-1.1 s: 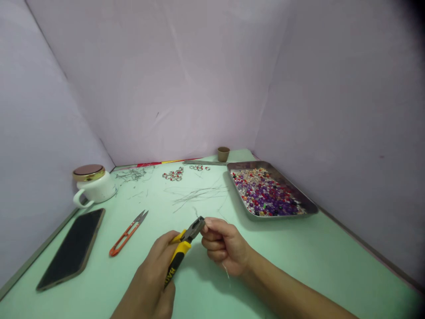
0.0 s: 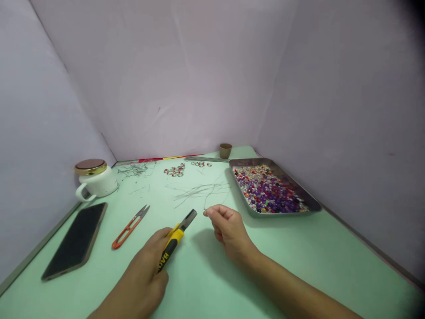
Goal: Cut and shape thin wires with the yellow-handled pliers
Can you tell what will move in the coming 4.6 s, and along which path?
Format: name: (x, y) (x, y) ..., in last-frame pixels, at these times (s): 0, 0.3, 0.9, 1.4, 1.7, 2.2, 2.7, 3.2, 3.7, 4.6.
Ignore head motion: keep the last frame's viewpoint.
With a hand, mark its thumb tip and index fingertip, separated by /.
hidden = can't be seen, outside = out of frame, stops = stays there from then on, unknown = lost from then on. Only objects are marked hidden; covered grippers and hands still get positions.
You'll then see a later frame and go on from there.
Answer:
yellow-handled pliers: (173, 239) (168, 238) (162, 235) stops
thin wire with a bead: (206, 212) (205, 213) (187, 245) (180, 253) (181, 253) (182, 256) (184, 257) (185, 254) (185, 258) (180, 260)
left hand: (157, 273)/(183, 239) (160, 260)/(171, 252) (177, 241)/(176, 248) (169, 243)/(172, 243) (169, 246)/(173, 248) (172, 251)/(177, 254) (170, 244)/(173, 243) (170, 259)/(185, 259) (169, 263)/(179, 264) (170, 260)/(179, 265)
right hand: (208, 209)/(207, 216) (206, 212)/(206, 219) (190, 248)/(186, 252) (188, 250)/(184, 255) (185, 250)/(186, 261) (190, 256)/(185, 261) (190, 257)/(186, 264) (190, 256)/(189, 265) (190, 259)/(191, 271) (183, 263)/(185, 274)

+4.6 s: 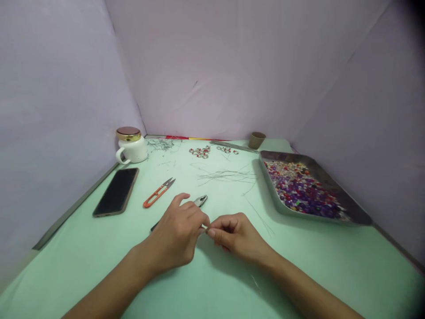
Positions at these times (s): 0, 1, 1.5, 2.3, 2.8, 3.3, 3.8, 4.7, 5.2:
yellow-handled pliers: (194, 203) (190, 206) (190, 206) (193, 210) (194, 209) (191, 211) (188, 208) (185, 207) (190, 209)
thin wire with a bead: (207, 229) (231, 200) (227, 204) (227, 211) (230, 208) (227, 208) (221, 205) stops
left hand: (198, 227)/(205, 233) (183, 231)/(195, 218) (181, 230)/(197, 214) (184, 235)/(196, 224) (184, 237)/(192, 222) (183, 237)/(194, 224) (180, 233)/(189, 219) (173, 234)/(185, 218) (178, 237)/(190, 224)
right hand: (209, 233)/(210, 242) (231, 198)/(234, 206) (227, 204)/(229, 212) (229, 204)/(228, 216) (232, 202)/(230, 213) (230, 200)/(229, 213) (222, 198)/(221, 211) (228, 200)/(227, 212) (225, 201)/(226, 213)

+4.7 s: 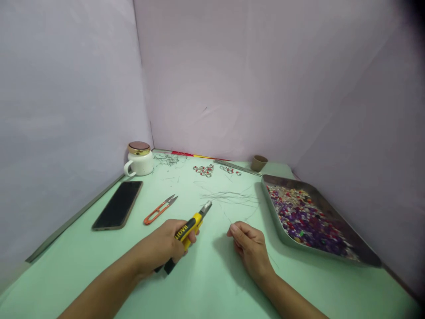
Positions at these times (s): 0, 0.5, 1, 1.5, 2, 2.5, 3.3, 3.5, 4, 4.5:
yellow-handled pliers: (190, 229) (194, 232) (196, 232) (180, 216) (194, 228) (193, 228) (196, 234) (196, 234) (184, 223) (198, 238)
thin wire with a bead: (230, 230) (228, 229) (232, 224) (236, 221) (235, 222) (230, 226) (231, 227) (231, 227) (230, 231) (229, 231)
left hand: (176, 258)/(188, 242) (180, 262)/(193, 248) (181, 259)/(195, 250) (172, 239)/(180, 225) (183, 259)/(195, 243) (184, 257)/(193, 246) (180, 264)/(194, 250) (187, 265)/(202, 250) (173, 248)/(182, 232) (183, 266)/(197, 253)
right hand: (231, 225)/(229, 238) (229, 226)/(229, 239) (235, 224)/(241, 236) (239, 221)/(246, 234) (237, 221)/(241, 234) (231, 224)/(235, 237) (230, 224)/(233, 239) (230, 226)/(232, 240) (230, 228)/(232, 243) (228, 227)/(228, 243)

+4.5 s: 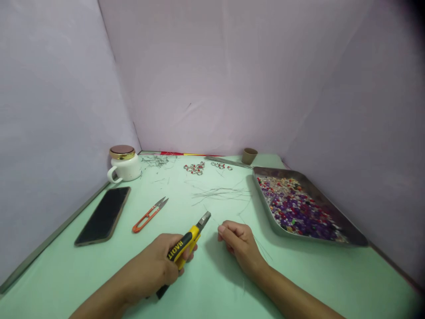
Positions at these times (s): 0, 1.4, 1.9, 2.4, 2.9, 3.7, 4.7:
yellow-handled pliers: (187, 243) (183, 239) (180, 241) (180, 240) (182, 235) (182, 239) (186, 236)
left hand: (172, 276)/(186, 259) (174, 272)/(184, 250) (167, 274)/(181, 253) (164, 273)/(176, 255) (172, 268)/(186, 251) (169, 274)/(180, 258) (172, 271)/(180, 254)
right hand: (219, 227)/(221, 242) (221, 231)/(225, 247) (221, 233)/(223, 251) (219, 232)/(222, 250) (219, 228)/(224, 244) (220, 237)/(232, 251) (227, 224)/(235, 237)

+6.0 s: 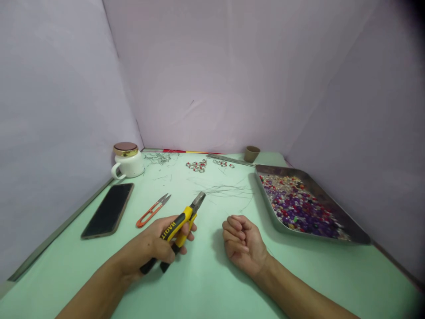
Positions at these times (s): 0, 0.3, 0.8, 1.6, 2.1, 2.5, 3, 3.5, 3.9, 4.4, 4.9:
yellow-handled pliers: (181, 224) (188, 232) (186, 230) (181, 224) (191, 238) (193, 237) (193, 236) (196, 240) (196, 244) (194, 243) (190, 236)
thin wire with a bead: (229, 218) (229, 219) (223, 224) (220, 227) (222, 227) (223, 226) (223, 216) (222, 216) (223, 218) (221, 220) (223, 222)
left hand: (172, 263)/(185, 238) (176, 270)/(193, 248) (178, 260)/(188, 247) (178, 253)/(187, 238) (178, 269)/(196, 253) (180, 268)/(198, 253) (181, 267)/(194, 254) (182, 275)/(198, 259) (180, 278)/(196, 261) (174, 279)/(193, 260) (178, 267)/(192, 253)
right hand: (234, 217)/(244, 231) (235, 217)/(244, 232) (226, 221)/(236, 235) (223, 218)/(220, 229) (224, 219)/(220, 231) (225, 219)/(223, 232) (225, 216)/(222, 222) (225, 216)/(222, 222) (225, 219)/(224, 226) (225, 221)/(221, 229) (226, 217)/(221, 227)

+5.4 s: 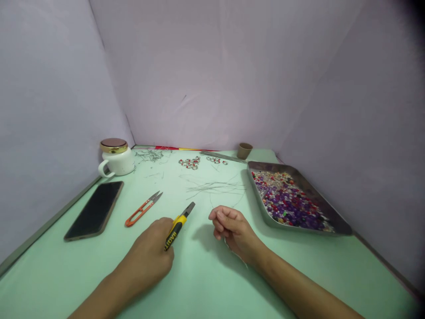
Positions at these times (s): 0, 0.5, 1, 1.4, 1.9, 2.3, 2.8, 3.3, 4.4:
yellow-handled pliers: (176, 228) (177, 231) (178, 230) (179, 233) (179, 233) (184, 237) (189, 237) stops
thin wire with a bead: (212, 217) (213, 220) (206, 228) (207, 228) (206, 222) (212, 219) (217, 215) (215, 213) (216, 217)
left hand: (164, 248)/(174, 241) (166, 247)/(174, 244) (168, 247)/(178, 242) (171, 248)/(180, 240) (170, 247)/(179, 243) (170, 267)/(181, 252) (173, 273)/(193, 253) (171, 268)/(189, 258) (175, 265)/(189, 252)
right hand: (217, 211)/(212, 219) (216, 213)/(213, 224) (210, 226)/(206, 237) (209, 223)/(206, 234) (210, 218)/(205, 225) (216, 212)/(210, 224) (219, 212)/(224, 225) (217, 213)/(222, 226) (217, 219)/(224, 230)

